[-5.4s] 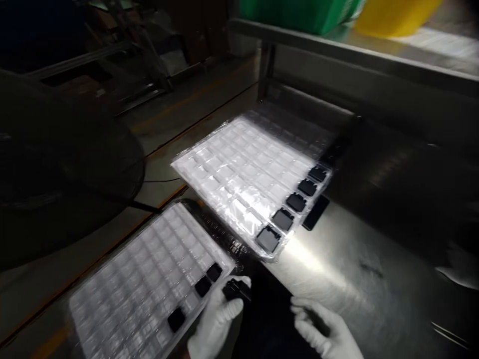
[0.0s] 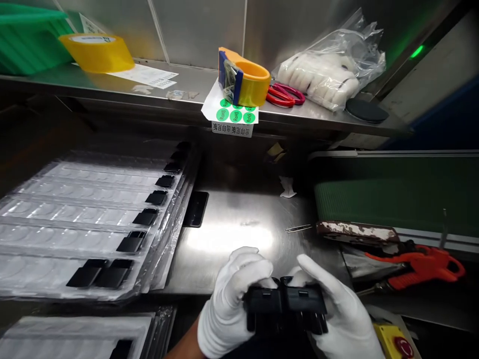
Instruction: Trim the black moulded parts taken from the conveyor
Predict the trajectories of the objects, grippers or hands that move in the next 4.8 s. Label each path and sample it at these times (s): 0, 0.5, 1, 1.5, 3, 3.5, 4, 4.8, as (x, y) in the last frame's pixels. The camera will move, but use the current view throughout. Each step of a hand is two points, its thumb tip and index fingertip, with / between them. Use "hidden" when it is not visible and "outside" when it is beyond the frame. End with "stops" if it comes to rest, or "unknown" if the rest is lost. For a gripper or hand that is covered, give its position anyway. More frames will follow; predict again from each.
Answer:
black moulded part: (264, 308) (232, 318) (216, 286) (241, 296) hidden hidden hidden hidden
black moulded part: (305, 307) (278, 318) (280, 262) stops
left hand: (272, 294)/(271, 272) (252, 321)/(243, 327) (230, 312)/(226, 272) (243, 289)/(252, 271) unknown
right hand: (295, 306)/(301, 258) (261, 340)/(264, 308) (274, 260)/(278, 254) (277, 270)/(286, 246) (248, 307)/(247, 304) (448, 268)/(422, 265) outside outside

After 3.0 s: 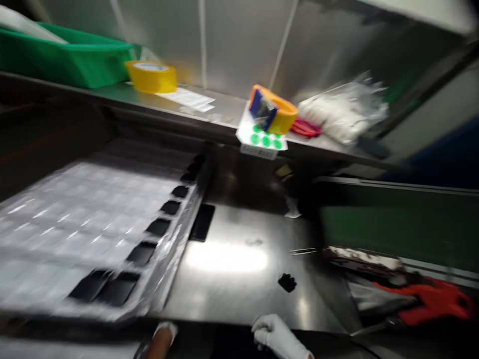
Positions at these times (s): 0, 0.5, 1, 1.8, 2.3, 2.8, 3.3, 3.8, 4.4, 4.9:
black moulded part: hidden outside outside outside outside (425, 357) outside outside outside outside
black moulded part: hidden outside outside outside (471, 260) (332, 349) outside outside outside outside
right hand: (258, 338)/(256, 334) (473, 302)/(445, 299) outside outside unknown

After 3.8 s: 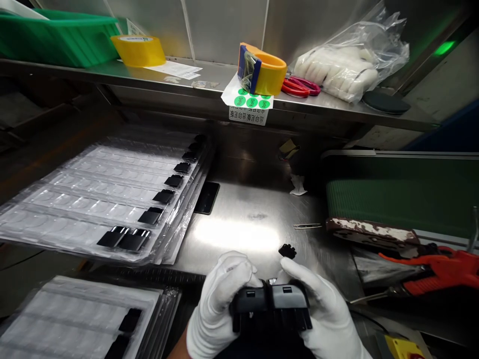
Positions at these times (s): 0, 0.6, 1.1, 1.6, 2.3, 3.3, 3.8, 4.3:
black moulded part: (287, 251) (287, 251) (287, 251) (287, 251) (287, 251) (281, 244) (337, 80) (335, 91)
black moulded part: (290, 306) (292, 307) (277, 301) (261, 270) (256, 263) stops
black moulded part: (250, 308) (239, 304) (248, 298) (233, 282) (233, 269) (233, 282) hidden hidden
left hand: (256, 299)/(253, 275) (266, 328)/(250, 289) (256, 302)/(260, 292) (245, 295)/(241, 286) (231, 274)/(236, 274) (242, 300)/(241, 281) unknown
right hand: (285, 310)/(286, 268) (276, 326)/(280, 283) (273, 303)/(268, 278) (261, 279)/(260, 261) (254, 267)/(254, 261) (281, 248)/(282, 236) (339, 95)/(354, 73) (307, 221)/(314, 219)

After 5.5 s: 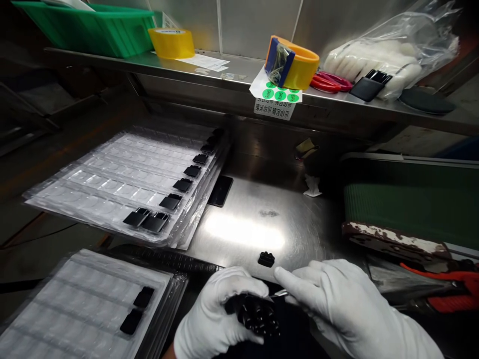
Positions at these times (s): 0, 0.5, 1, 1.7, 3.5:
black moulded part: (256, 315) (258, 327) (260, 325) (260, 311) hidden
slim metal trimming knife: (299, 290) (303, 304) (301, 301) (297, 287) hidden
left hand: (273, 349)/(269, 307) outside/(272, 315) outside/(274, 309) (265, 356)/(270, 294) unknown
right hand: (302, 299)/(272, 278) (306, 310)/(277, 295) (299, 309)/(274, 284) (291, 294)/(274, 284) unknown

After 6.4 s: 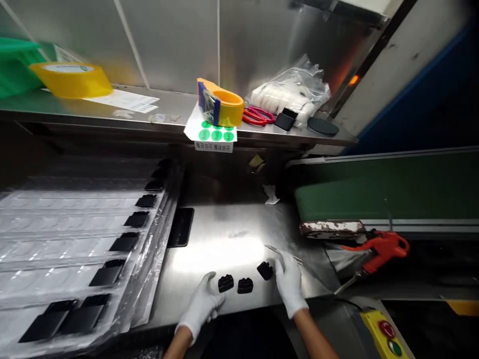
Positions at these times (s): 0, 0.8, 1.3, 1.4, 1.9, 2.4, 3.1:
black moulded part: hidden (207, 300) outside outside outside outside (234, 347)
slim metal trimming knife: (283, 255) (287, 272) outside outside outside (273, 354) (286, 346)
right hand: (277, 263)/(274, 254) (281, 263)/(278, 265) outside/(249, 323) outside/(249, 325) outside/(242, 331) outside/(244, 338) (268, 350)/(252, 334)

